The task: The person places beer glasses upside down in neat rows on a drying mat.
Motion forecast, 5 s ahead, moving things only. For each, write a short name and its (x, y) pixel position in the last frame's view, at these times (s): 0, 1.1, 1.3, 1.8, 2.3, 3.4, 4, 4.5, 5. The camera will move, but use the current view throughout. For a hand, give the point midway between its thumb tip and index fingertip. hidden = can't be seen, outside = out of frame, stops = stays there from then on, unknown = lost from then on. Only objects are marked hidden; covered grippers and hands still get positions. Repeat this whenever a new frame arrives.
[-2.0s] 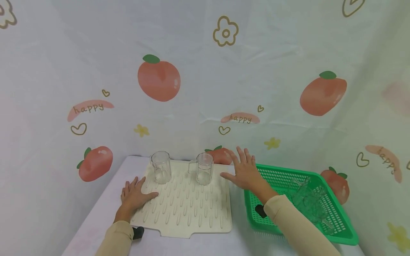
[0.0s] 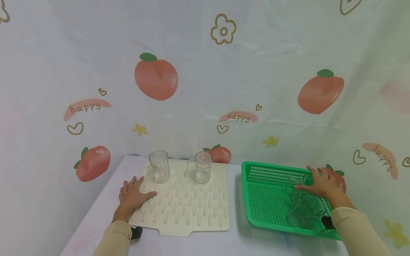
clear beer glass with handle: (302, 196) (303, 191) (302, 186) (303, 175) (292, 168) (247, 167) (230, 172) (214, 176) (197, 185)
right hand: (302, 178) (303, 180) (304, 177) (302, 166) (291, 159) (248, 160) (235, 165) (222, 172) (205, 181)

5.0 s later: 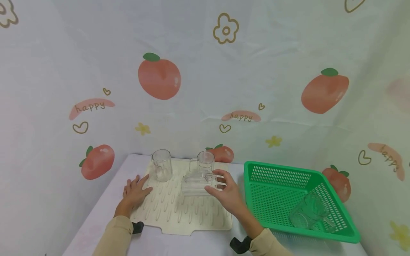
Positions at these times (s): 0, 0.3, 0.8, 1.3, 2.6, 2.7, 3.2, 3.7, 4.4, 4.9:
clear beer glass with handle: (199, 184) (189, 189) (181, 192) (178, 193) (171, 193) (170, 193) (170, 191) (168, 190) (166, 189) (164, 190)
left hand: (146, 183) (146, 183) (146, 184) (140, 180) (161, 192) (161, 191) (159, 190) (159, 188) (163, 185) (144, 184)
right hand: (207, 180) (199, 185) (190, 189) (188, 190) (181, 192) (180, 192) (179, 190) (177, 188) (177, 193) (176, 196)

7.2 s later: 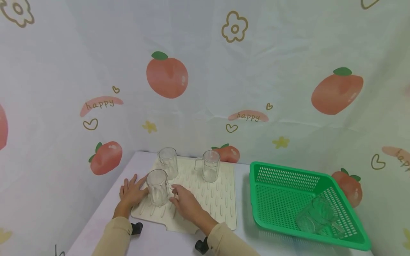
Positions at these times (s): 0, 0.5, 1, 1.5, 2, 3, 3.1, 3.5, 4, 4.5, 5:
clear beer glass with handle: (315, 216) (315, 216) (315, 216) (315, 216) (315, 216) (315, 216) (315, 216) (315, 216) (315, 216) (313, 216) (306, 205)
right hand: (168, 193) (173, 188) (186, 185) (209, 178) (236, 173) (289, 187) (293, 189) (302, 198) (307, 206) (307, 208) (304, 201)

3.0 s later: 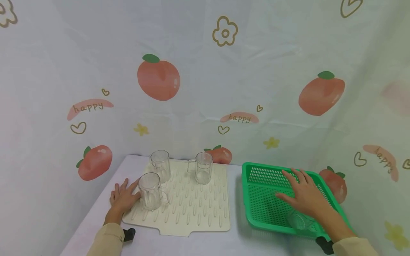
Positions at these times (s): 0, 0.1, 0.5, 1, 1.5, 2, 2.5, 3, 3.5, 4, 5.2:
clear beer glass with handle: (304, 213) (304, 213) (304, 213) (304, 213) (303, 213) (297, 202) (285, 186) (271, 176) (257, 175) (238, 177) (202, 188)
right hand: (280, 186) (283, 188) (293, 196) (297, 204) (297, 205) (294, 199) (288, 184) (280, 175) (267, 175) (249, 181) (211, 194)

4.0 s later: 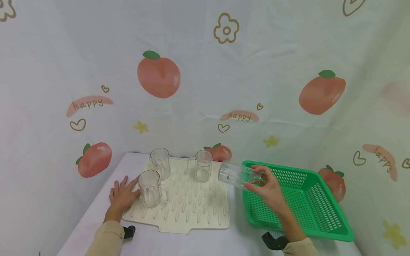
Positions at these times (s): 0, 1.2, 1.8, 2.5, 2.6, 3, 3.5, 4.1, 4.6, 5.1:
clear beer glass with handle: (238, 176) (202, 186) (198, 187) (197, 187) (198, 187) (200, 185) (199, 186) (200, 188) (198, 191) (200, 186)
left hand: (136, 186) (136, 185) (127, 172) (160, 155) (168, 160) (188, 174) (189, 177) (193, 178) (202, 189) (159, 155)
right hand: (249, 180) (211, 192) (207, 193) (206, 194) (206, 194) (207, 193) (208, 194) (200, 191) (193, 199) (194, 192)

